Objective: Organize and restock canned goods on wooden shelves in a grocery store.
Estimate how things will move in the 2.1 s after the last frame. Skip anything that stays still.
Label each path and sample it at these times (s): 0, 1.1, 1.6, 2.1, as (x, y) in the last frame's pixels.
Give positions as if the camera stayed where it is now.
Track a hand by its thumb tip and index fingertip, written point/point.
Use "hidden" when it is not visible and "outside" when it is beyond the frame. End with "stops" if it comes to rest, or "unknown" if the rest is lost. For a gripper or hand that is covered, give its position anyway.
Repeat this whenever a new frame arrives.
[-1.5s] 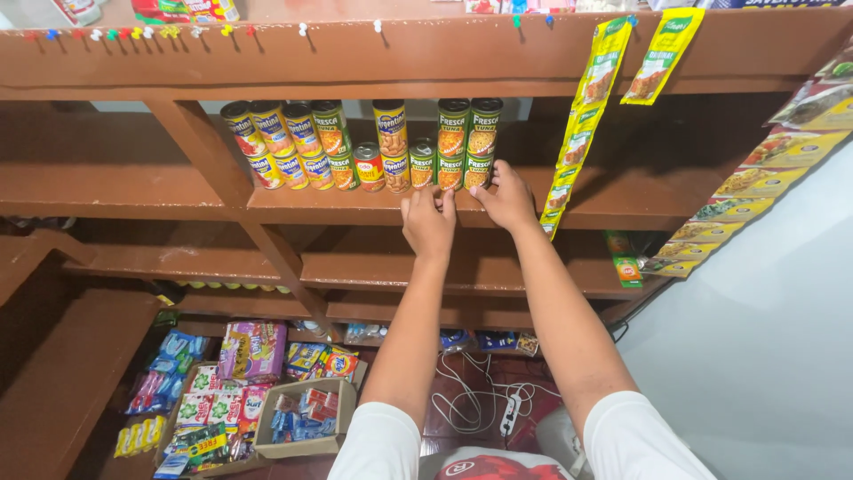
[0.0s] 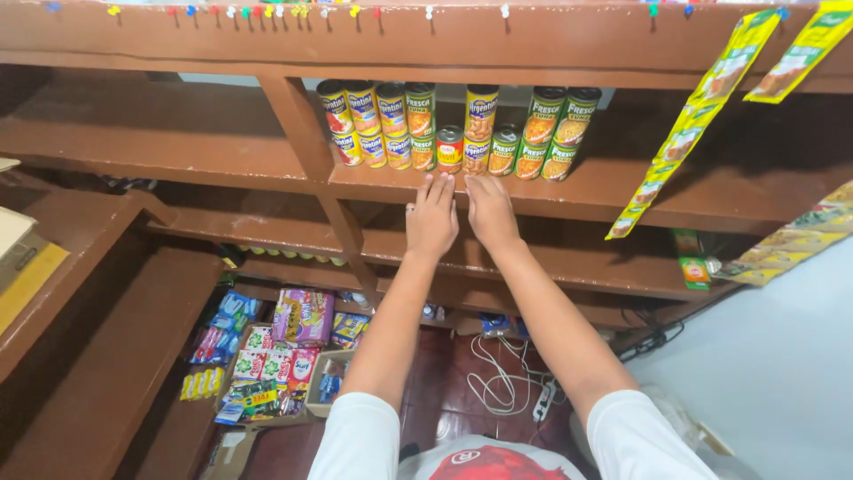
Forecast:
left hand: (453, 205)/(452, 179) (436, 216)/(430, 179) (417, 253)/(421, 233) (377, 344)/(394, 326)
right hand: (470, 191)/(467, 178) (449, 211)/(455, 187) (408, 276)/(423, 248) (400, 307)/(392, 292)

